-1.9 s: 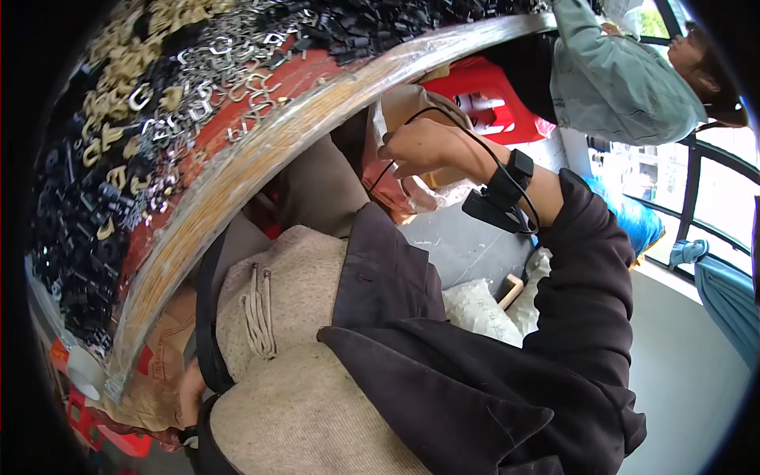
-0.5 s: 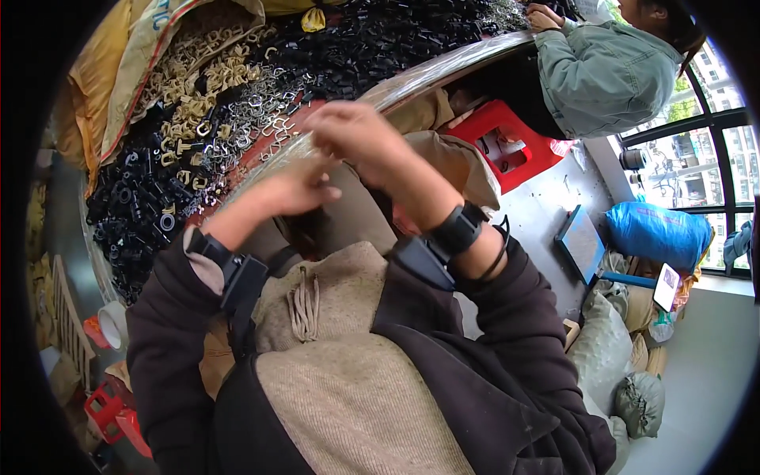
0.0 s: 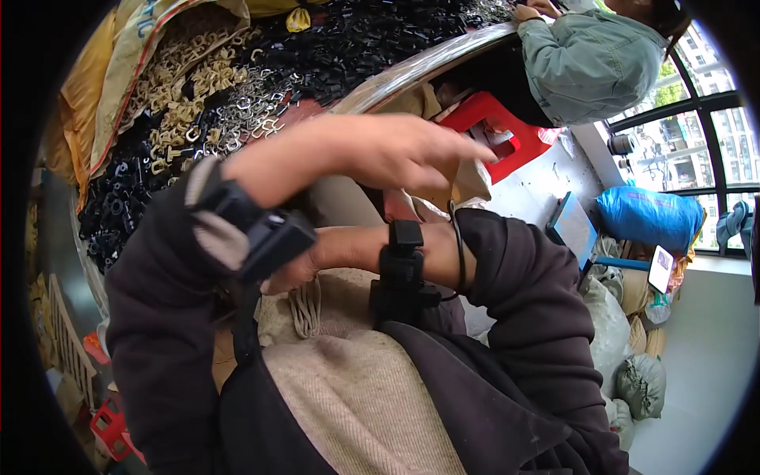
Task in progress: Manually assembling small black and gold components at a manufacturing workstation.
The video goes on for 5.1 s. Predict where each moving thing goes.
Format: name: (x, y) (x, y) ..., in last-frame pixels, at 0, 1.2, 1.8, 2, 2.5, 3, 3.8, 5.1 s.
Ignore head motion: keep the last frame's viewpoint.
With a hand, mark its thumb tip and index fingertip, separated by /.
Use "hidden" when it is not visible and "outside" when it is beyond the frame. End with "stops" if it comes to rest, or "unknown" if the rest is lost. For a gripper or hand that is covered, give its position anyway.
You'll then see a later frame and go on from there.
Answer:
left hand: (437, 179)/(491, 157) (363, 198)/(374, 183) (434, 272)/(463, 233) (399, 231)/(428, 152) (450, 220)/(453, 82) (329, 219)/(340, 149) (427, 166)/(421, 154) (411, 82)/(402, 88)
right hand: (281, 298)/(282, 290) (420, 147)/(430, 155) unknown

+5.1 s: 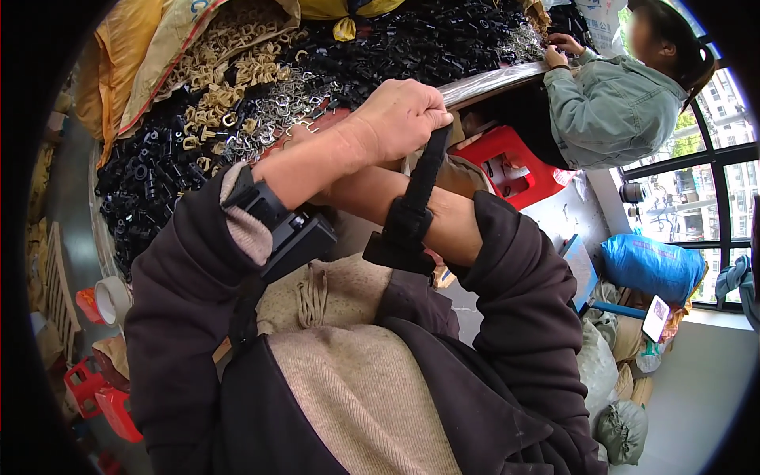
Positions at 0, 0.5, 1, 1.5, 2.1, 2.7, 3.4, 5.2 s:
left hand: (446, 112)/(437, 115) (453, 148)/(447, 153) (466, 135)/(459, 149) (453, 117)/(448, 127) (440, 114)/(435, 129) (410, 198)/(426, 181) (369, 188)/(375, 139) (419, 189)/(417, 192)
right hand: (289, 158)/(295, 150) (276, 156)/(281, 154) (259, 157)/(261, 159) (268, 166)/(270, 157) (268, 166)/(270, 157) (271, 128)/(271, 137) (407, 19)/(396, 20) (335, 96)/(341, 96)

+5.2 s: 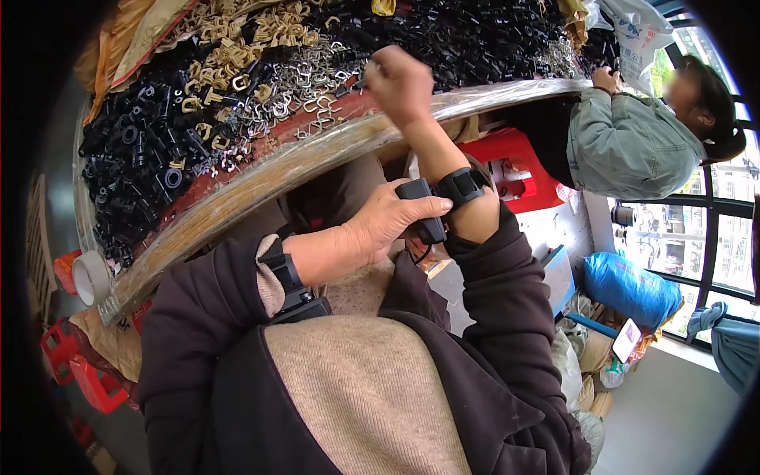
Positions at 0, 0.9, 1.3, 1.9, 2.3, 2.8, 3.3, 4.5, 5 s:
left hand: (446, 200)/(440, 199) (221, 214)/(238, 164) (186, 225)/(192, 188) (322, 174)/(326, 132) (419, 157)/(412, 105) (407, 165)/(402, 121) (438, 128)/(449, 116) (478, 76)/(461, 82) (489, 46)/(500, 65)
right hand: (363, 75)/(370, 77) (379, 39)/(336, 44) (324, 121)/(329, 116) (323, 58)/(318, 61) (338, 36)/(332, 40) (331, 49)/(329, 49) (323, 70)/(325, 60) (303, 159)/(302, 159) (564, 144)/(449, 109)

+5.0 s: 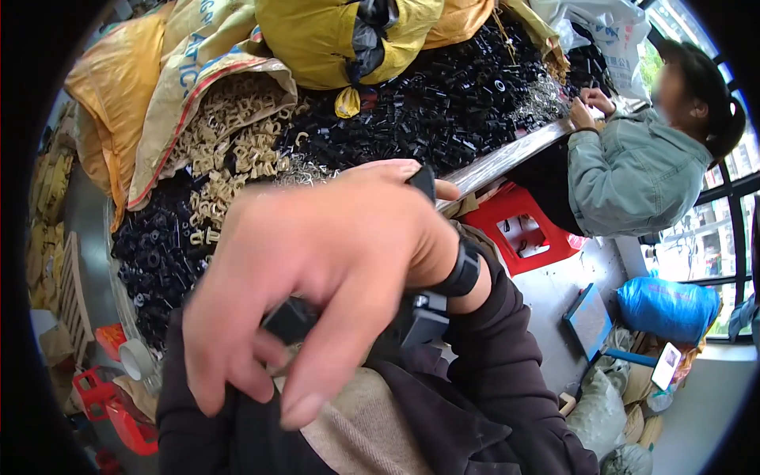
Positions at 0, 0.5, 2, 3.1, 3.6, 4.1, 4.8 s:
left hand: (414, 172)/(431, 188) (390, 174)/(407, 183) (374, 241)/(391, 221) (370, 240)/(355, 230) (382, 238)/(382, 228) (381, 249)/(390, 237) (378, 269)/(392, 255)
right hand: (321, 418)/(261, 402) (550, 35)/outside (426, 23)/(420, 15) (364, 61)/(365, 76) (339, 60)/(326, 66) (276, 86)/(263, 86) (268, 156)/(272, 152)

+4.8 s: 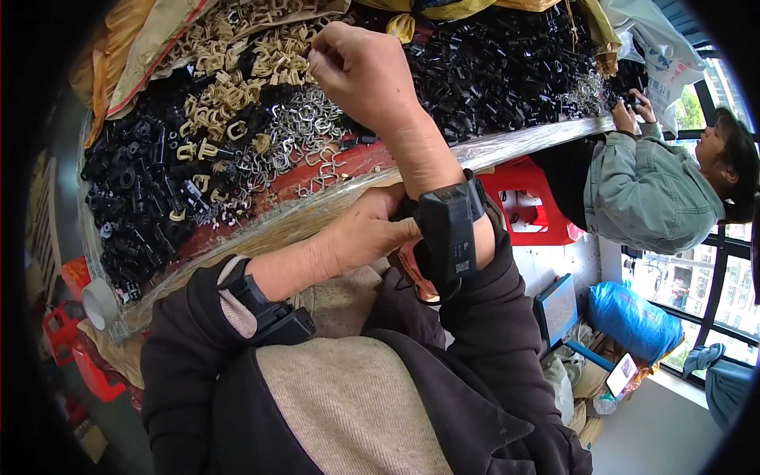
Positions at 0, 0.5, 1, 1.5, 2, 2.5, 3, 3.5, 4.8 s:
left hand: (446, 226)/(446, 209) (420, 214)/(425, 229) (425, 223)/(427, 235) (420, 220)/(426, 231) (420, 225)/(429, 227) (410, 240)/(423, 227) (407, 253)/(403, 254) (394, 244)/(406, 231) (398, 317)/(435, 315)
right hand: (315, 56)/(321, 53) (298, 101)/(305, 96) (372, 17)/(359, 17) (357, 50)/(350, 49) (344, 62)/(336, 60) (184, 208)/(182, 213) (181, 288)/(180, 282) (201, 231)/(199, 231) (273, 141)/(282, 119)

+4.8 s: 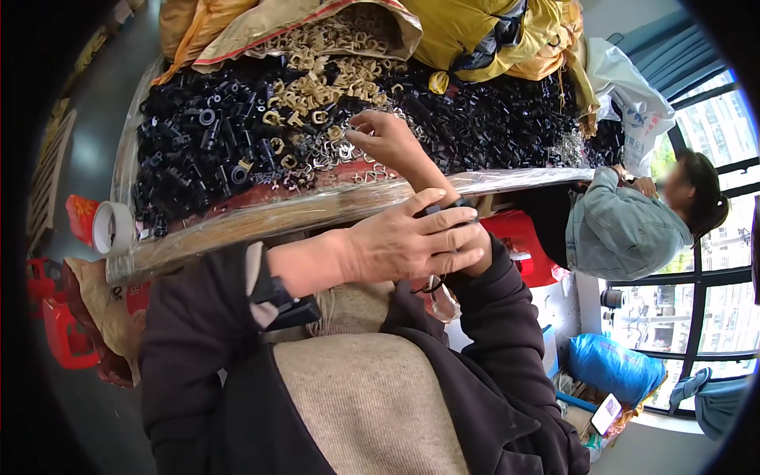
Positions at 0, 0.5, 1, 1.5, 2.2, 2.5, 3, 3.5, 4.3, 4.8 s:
left hand: (443, 256)/(474, 248) (435, 268)/(454, 260) (430, 267)/(460, 255) (351, 205)/(367, 173) (425, 225)/(444, 217) (425, 236)/(447, 220) (408, 239)/(426, 225) (407, 240)/(430, 215) (303, 192)/(307, 167) (257, 191)/(261, 173)
right hand: (348, 132)/(354, 121) (398, 124)/(392, 124) (386, 111)/(380, 110) (367, 128)/(368, 122) (402, 119)/(393, 120) (406, 122)/(400, 121) (383, 126)/(381, 129) (382, 112)/(376, 113) (443, 84)/(411, 70) (477, 112)/(430, 90)

